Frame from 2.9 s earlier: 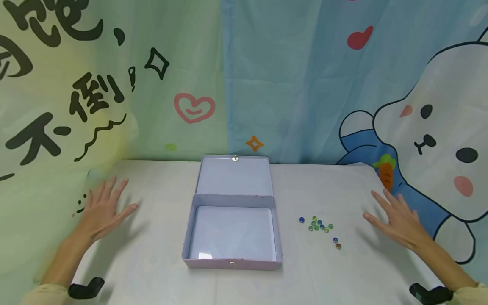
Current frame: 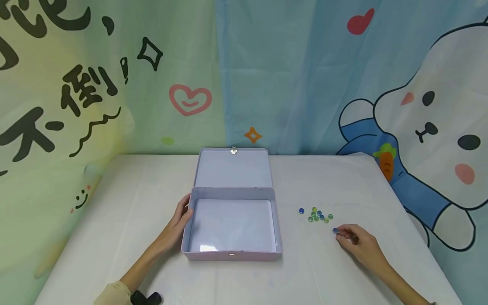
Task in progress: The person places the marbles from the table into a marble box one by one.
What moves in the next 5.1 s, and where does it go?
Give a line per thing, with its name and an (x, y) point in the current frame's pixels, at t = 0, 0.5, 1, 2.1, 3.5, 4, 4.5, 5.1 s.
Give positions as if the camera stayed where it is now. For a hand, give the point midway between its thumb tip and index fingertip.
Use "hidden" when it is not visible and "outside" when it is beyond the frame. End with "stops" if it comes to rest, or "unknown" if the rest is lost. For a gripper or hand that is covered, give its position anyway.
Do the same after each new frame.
amber glass marble: hidden hidden hidden (262, 213) hidden hidden (223, 218) (223, 218)
right hand: (341, 231) (341, 230) (342, 229) (269, 213) (223, 219) (224, 219) (227, 211) (282, 199)

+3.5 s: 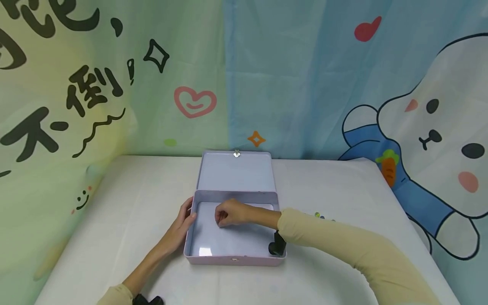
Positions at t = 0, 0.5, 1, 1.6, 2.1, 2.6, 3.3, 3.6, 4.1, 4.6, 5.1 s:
right hand: (226, 222) (227, 222) (230, 214) (287, 203) (347, 218) (340, 231) stops

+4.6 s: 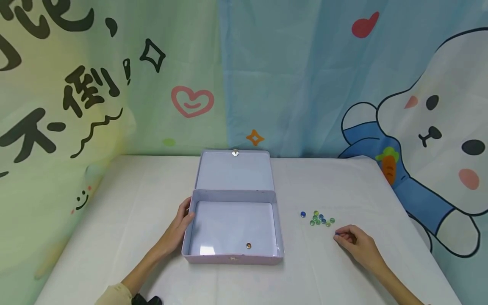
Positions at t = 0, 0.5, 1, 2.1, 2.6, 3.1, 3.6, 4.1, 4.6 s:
blue glass marble: (337, 234) (337, 234) (330, 229) (267, 197) (229, 199) (218, 219) (217, 222) (218, 220) (241, 235)
right hand: (338, 232) (338, 232) (332, 226) (271, 196) (235, 198) (224, 216) (223, 219) (223, 217) (223, 211)

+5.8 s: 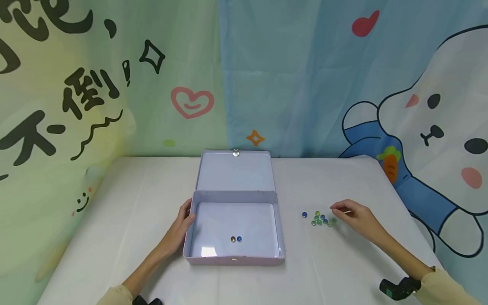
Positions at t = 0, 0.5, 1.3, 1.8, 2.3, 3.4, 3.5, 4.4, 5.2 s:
green glass marble: (334, 220) (334, 220) (334, 221) (336, 220) (324, 217) (261, 207) (253, 205) (215, 217) (215, 224)
right hand: (335, 208) (335, 218) (337, 219) (339, 217) (327, 214) (266, 207) (259, 205) (222, 215) (222, 221)

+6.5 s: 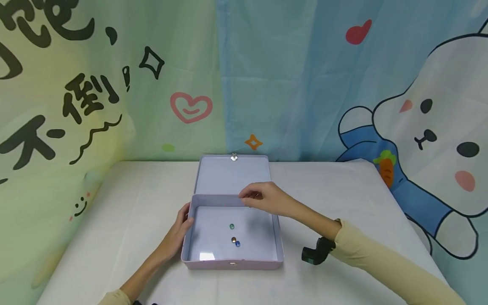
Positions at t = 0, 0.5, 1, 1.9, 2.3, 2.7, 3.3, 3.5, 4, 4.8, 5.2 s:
yellow-green glass marble: (327, 227) (327, 227) (327, 227) (327, 227) (327, 226) (329, 225) (319, 218) (312, 214) (280, 209) (224, 208) (216, 217)
right hand: (248, 199) (300, 194) (329, 214) (331, 226) (332, 225) (333, 224) (323, 216) (317, 214) (287, 209) (233, 210) (225, 217)

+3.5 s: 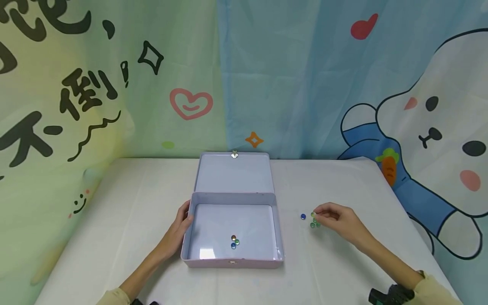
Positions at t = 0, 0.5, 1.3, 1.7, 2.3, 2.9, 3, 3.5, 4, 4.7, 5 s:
yellow-green glass marble: (313, 214) (281, 209) (224, 208) (216, 216) (215, 223) (219, 220) stops
right hand: (318, 214) (288, 209) (233, 209) (226, 215) (224, 222) (226, 212) (228, 209) (261, 193) (314, 206) (329, 223) (329, 222)

